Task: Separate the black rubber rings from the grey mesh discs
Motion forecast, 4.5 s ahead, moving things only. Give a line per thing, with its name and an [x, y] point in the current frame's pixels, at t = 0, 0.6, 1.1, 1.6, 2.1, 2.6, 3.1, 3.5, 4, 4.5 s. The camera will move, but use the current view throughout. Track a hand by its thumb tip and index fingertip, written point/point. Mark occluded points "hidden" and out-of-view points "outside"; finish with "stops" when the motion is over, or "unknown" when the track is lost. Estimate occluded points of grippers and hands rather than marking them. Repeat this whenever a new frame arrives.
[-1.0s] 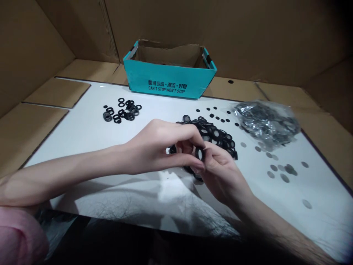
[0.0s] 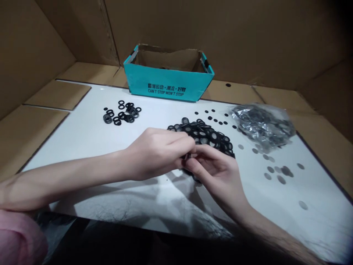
black rubber ring: hidden hidden hidden hidden hidden [110, 106] [145, 104] [180, 147] [185, 151] [182, 151]
grey mesh disc: hidden hidden hidden hidden [265, 156] [267, 157] [256, 145] [190, 150] [186, 151] [183, 151]
left hand: [188, 154]/[186, 157] [150, 108]/[148, 92] [119, 114]/[116, 108] [112, 111]/[112, 108] [113, 107]/[113, 108] [115, 106]/[112, 106] [143, 106]/[143, 106] [181, 151]/[178, 149] [187, 155]/[181, 154] [184, 157]/[175, 155]
right hand: [184, 158]/[183, 154] [208, 136]/[204, 124] [262, 130]/[258, 136] [275, 159]/[278, 156] [263, 158]/[266, 161] [270, 158]/[275, 155] [255, 143]/[256, 142] [191, 148]/[197, 157] [186, 150]/[188, 162] [182, 147]/[186, 160]

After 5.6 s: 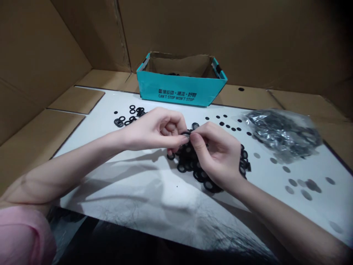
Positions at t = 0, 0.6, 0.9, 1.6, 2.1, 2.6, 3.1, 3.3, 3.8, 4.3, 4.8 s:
black rubber ring: [188, 134] [190, 134] [183, 138] [187, 138] [185, 142] [190, 136] [186, 139] [188, 140] [191, 142] [186, 142] hidden
grey mesh disc: [187, 135] [190, 134] hidden hidden hidden hidden hidden [188, 140] [192, 142] hidden hidden
left hand: [189, 141]/[183, 141] [191, 142]/[186, 142] [182, 146]/[178, 147] [189, 146]/[184, 147] [184, 152]/[179, 151] [190, 143]/[185, 142] [183, 147]/[180, 148] [190, 149]/[187, 142] [195, 152]/[188, 145] [188, 143]/[185, 141] [135, 114]/[131, 107]
right hand: [191, 133]/[192, 147] [193, 134]/[192, 146] [187, 141]/[189, 151] [189, 140]/[194, 151] [188, 143]/[192, 156] [193, 138]/[194, 150] [190, 139]/[192, 150] [192, 135]/[194, 148] [196, 133]/[194, 150] [185, 142]/[183, 141] [231, 145]/[221, 128]

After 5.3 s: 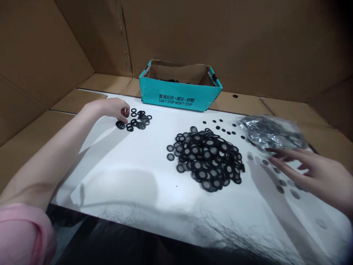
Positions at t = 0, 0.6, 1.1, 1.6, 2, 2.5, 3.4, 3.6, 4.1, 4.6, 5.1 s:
black rubber ring: [124, 121] [124, 120] [125, 117] [148, 114] [177, 143] [184, 141] [185, 143] [184, 146] [187, 137] [184, 140] [182, 143]
grey mesh disc: hidden [284, 181] [284, 175] [246, 163] [194, 147] [186, 143] [186, 144] [184, 147] [188, 139] hidden hidden
left hand: [128, 121]/[127, 117] [124, 122]/[123, 118] [126, 118]/[126, 116] [149, 117]/[147, 114] [179, 148]/[173, 145] [184, 147]/[180, 144] [185, 147]/[182, 149] [183, 151]/[177, 151] [190, 144]/[186, 145] [185, 147]/[183, 150] [180, 151]/[178, 152]
right hand: [268, 159]/[270, 157] [283, 183]/[291, 181] [288, 177]/[296, 177] unknown

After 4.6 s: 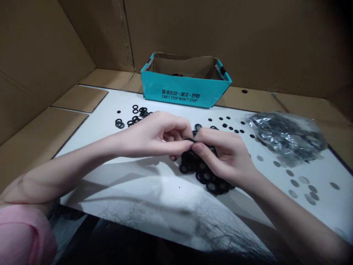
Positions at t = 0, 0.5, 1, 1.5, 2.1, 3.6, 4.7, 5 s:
black rubber ring: [190, 141] [187, 143] [191, 139] [193, 140] [196, 144] [188, 144] [209, 114] [209, 114]
grey mesh disc: hidden hidden hidden hidden [196, 144] hidden [209, 114] [209, 114]
left hand: [190, 148]/[188, 151] [184, 151]/[182, 152] [188, 146]/[186, 146] [194, 150]/[189, 146] [199, 154]/[194, 143] [195, 145]/[185, 142] [126, 125]/[123, 118] [121, 125]/[120, 122]
right hand: [191, 144]/[200, 158] [189, 146]/[196, 160] [193, 141]/[196, 155] [195, 138]/[197, 153] [198, 136]/[197, 156] [185, 145]/[184, 144] [243, 141]/[236, 129] [271, 156]/[269, 153]

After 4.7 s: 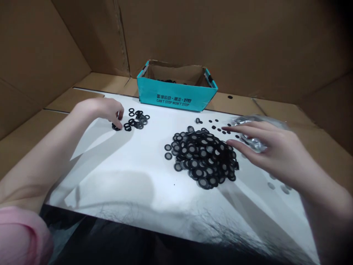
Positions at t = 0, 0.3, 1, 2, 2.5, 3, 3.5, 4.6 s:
black rubber ring: [117, 127] [117, 127] [123, 122] [174, 140] [183, 139] [183, 140] [186, 142] [186, 141]
grey mesh disc: hidden hidden [266, 171] [184, 151] [185, 141] stops
left hand: [122, 128]/[119, 121] [118, 128]/[116, 125] [122, 121]/[120, 120] [173, 142]/[172, 140] [184, 144]/[184, 145] [186, 144]/[182, 150] [188, 148]/[183, 150] [188, 148]/[185, 150]
right hand: [228, 140]/[222, 130] [251, 153]/[250, 150] [268, 175]/[267, 176] [183, 149]/[193, 160] [183, 138]/[192, 153] [184, 145]/[190, 153] [187, 140]/[192, 150] [189, 143]/[191, 155]

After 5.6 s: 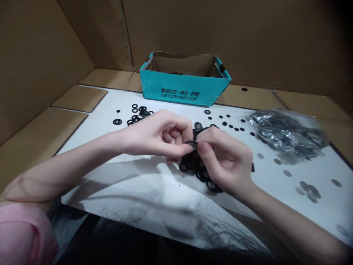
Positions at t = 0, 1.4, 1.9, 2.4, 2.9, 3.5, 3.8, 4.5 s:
black rubber ring: [191, 145] [192, 137] [189, 144] [194, 145] [197, 147] [196, 144] [196, 141] [190, 139]
left hand: [191, 155]/[186, 153] [192, 142]/[188, 143] [187, 152]/[184, 153] [195, 153]/[191, 147] [198, 157]/[196, 148] [199, 153]/[193, 147] [195, 148]/[193, 144] [192, 135]/[171, 148]
right hand: [197, 142]/[198, 156] [195, 140]/[196, 153] [193, 144]/[195, 156] [197, 137]/[199, 153] [200, 135]/[197, 155] [195, 140]/[188, 145] [198, 139]/[189, 146] [188, 144]/[191, 140]

